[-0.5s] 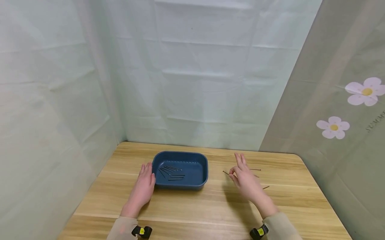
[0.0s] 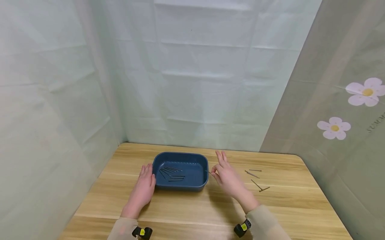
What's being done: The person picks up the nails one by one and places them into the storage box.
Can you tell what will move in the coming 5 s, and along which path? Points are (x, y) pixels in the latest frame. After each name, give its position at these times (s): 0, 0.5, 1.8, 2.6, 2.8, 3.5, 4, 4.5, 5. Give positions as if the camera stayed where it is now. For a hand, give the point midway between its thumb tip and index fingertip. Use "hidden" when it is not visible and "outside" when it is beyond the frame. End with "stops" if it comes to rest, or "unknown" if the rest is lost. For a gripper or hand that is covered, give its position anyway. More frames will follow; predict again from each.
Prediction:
dark metal nail: (208, 172) (198, 171) (179, 174) stops
right hand: (206, 175) (196, 174) (177, 170) (177, 170) (176, 170) (178, 169) (210, 169) (243, 177) (259, 188)

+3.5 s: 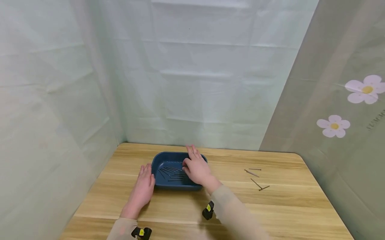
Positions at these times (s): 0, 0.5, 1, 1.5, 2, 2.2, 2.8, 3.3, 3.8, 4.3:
dark metal nail: (264, 188) (264, 188) (264, 188) (264, 188) (265, 189) (264, 191) (264, 191) (264, 189) (259, 186) (245, 181)
right hand: (177, 168) (209, 168) (243, 177) (259, 187) (262, 190) (262, 191) (262, 192) (262, 190) (258, 188) (243, 182)

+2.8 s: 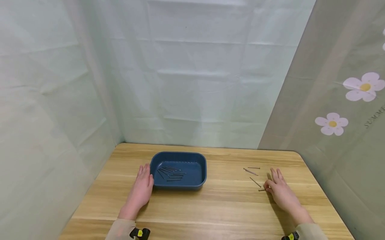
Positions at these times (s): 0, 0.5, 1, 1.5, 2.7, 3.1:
dark metal nail: (263, 190) (263, 188) (258, 185) (244, 180) (211, 172) (195, 171)
right hand: (261, 191) (261, 189) (257, 186) (243, 181) (209, 174) (195, 172)

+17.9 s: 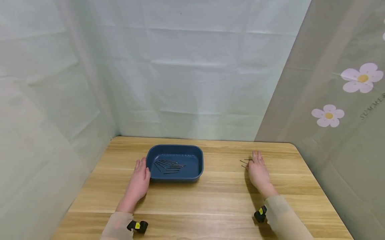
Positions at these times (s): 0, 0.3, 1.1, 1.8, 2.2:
dark metal nail: (245, 167) (245, 167) (242, 167) (227, 164) (209, 160)
right hand: (243, 169) (244, 168) (240, 167) (225, 166) (206, 162)

